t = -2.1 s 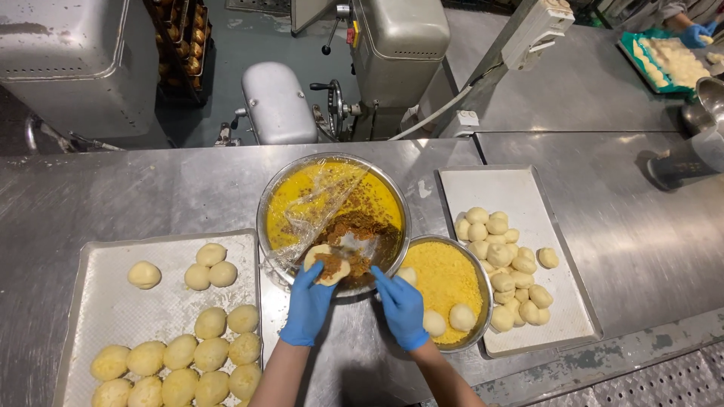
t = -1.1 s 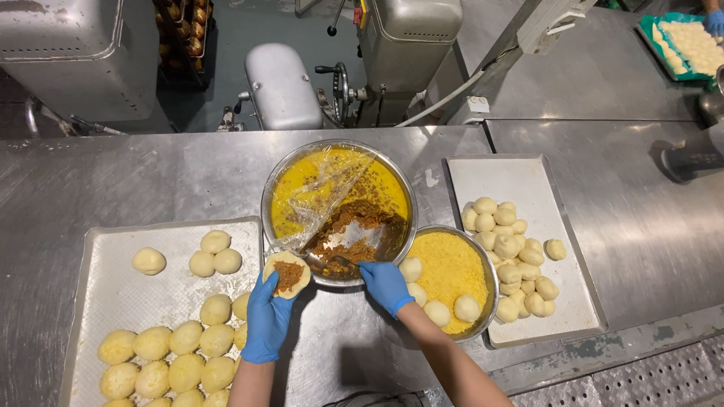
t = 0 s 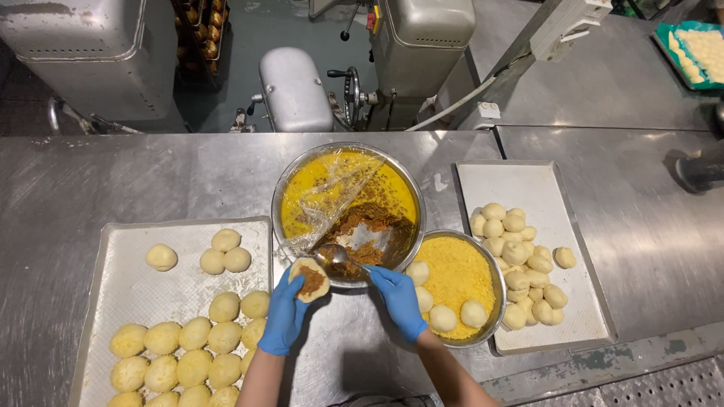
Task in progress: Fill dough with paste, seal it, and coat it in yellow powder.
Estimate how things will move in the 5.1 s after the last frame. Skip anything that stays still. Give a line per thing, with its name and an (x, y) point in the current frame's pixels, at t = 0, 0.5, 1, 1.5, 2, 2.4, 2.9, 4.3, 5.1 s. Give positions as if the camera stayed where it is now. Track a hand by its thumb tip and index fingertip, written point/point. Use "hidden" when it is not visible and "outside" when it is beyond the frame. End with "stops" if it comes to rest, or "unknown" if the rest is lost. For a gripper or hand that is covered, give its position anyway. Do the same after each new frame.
metal spoon: (340, 257) (348, 254) (379, 253) stops
dough piece with paste filling: (309, 279) (339, 260) (340, 285) (421, 339) (472, 387) (465, 387) (460, 391) (476, 378) (491, 396)
left hand: (301, 277)/(304, 260) (327, 260)/(333, 237) (333, 286)/(335, 257) (412, 337)/(420, 304) (481, 389)/(492, 358) (458, 399)/(464, 348) (456, 400)/(464, 362) (458, 365)/(458, 360) outside/(490, 390)
right hand: (371, 278)/(362, 271) (384, 293)/(378, 270) (387, 274)/(389, 259) (453, 362)/(458, 349) (495, 396)/(491, 371) (489, 405)/(492, 384) outside/(484, 387) (495, 399)/(501, 378) (495, 406)/(505, 388)

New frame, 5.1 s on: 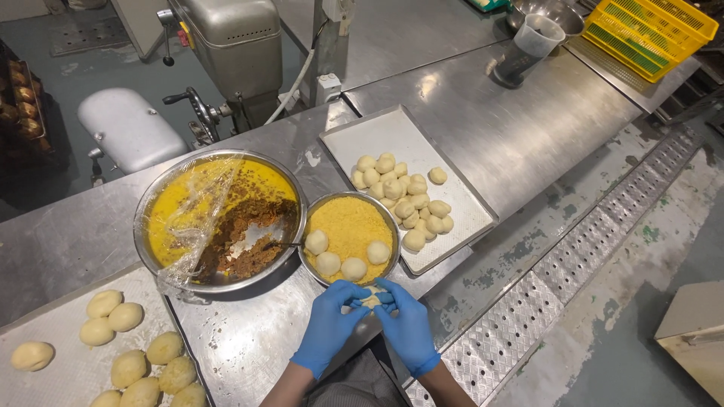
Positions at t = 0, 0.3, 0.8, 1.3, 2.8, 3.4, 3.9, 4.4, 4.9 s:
dough piece with paste filling: (370, 298) (370, 301) (360, 300) (361, 308) (345, 295) (344, 278) (349, 293) (333, 323) (380, 225)
left hand: (367, 309)/(367, 294) (367, 304)/(364, 275) (363, 298)/(360, 273) (352, 287)/(370, 278) (331, 278)/(349, 271) (329, 269)/(341, 256) (328, 277)/(347, 268) (300, 282)/(326, 262) (292, 292)/(313, 280)
right hand: (377, 305)/(380, 286) (375, 304)/(378, 299) (370, 304)/(366, 289) (363, 302)/(358, 290) (349, 299)/(343, 278) (349, 331)/(346, 297) (357, 324)/(348, 306) (338, 322)/(330, 302) (377, 235)/(377, 218)

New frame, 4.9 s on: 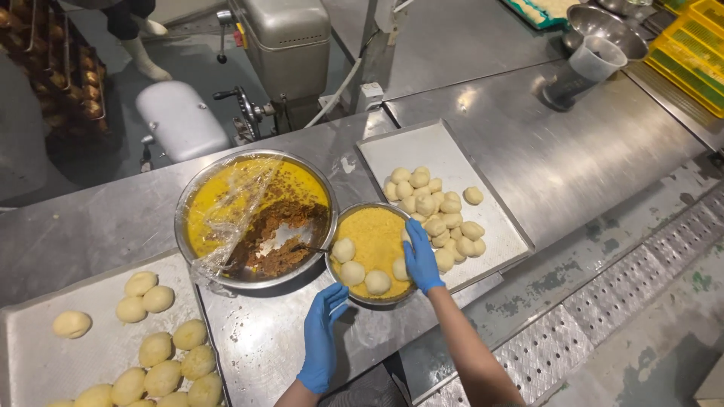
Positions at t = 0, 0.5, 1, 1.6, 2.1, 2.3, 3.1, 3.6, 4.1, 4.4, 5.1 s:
plain dough ball: (140, 283) (140, 283) (137, 287) (71, 261) (344, 324) (357, 330) (393, 349) (397, 336) (408, 343) (411, 339) (414, 336)
left hand: (320, 297)/(340, 287) (228, 339)/(228, 334) (123, 286)/(116, 292) (75, 262)/(69, 255) (321, 301)/(340, 308) (324, 290)/(346, 312) unknown
right hand: (406, 246)/(408, 228) (386, 255)/(388, 234) (330, 326)/(321, 311) (342, 329)/(335, 315) (344, 324)/(347, 316) (350, 337)/(359, 319) (412, 321)/(401, 330) (421, 317)/(407, 316) (429, 316)/(414, 319) (437, 302)/(423, 313) (431, 303)/(420, 315)

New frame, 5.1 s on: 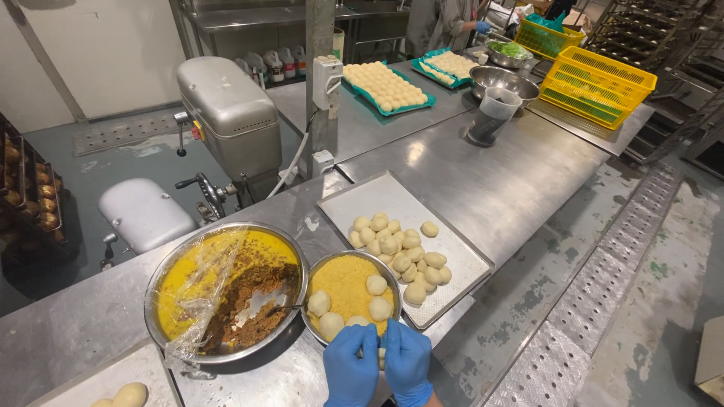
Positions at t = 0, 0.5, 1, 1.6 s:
left hand: (366, 324)/(370, 341) (354, 311)/(367, 332) (374, 309)/(368, 329) (359, 312)/(366, 331)
right hand: (394, 325)/(388, 340) (399, 312)/(392, 333) (384, 314)/(387, 326) (389, 318)/(384, 333)

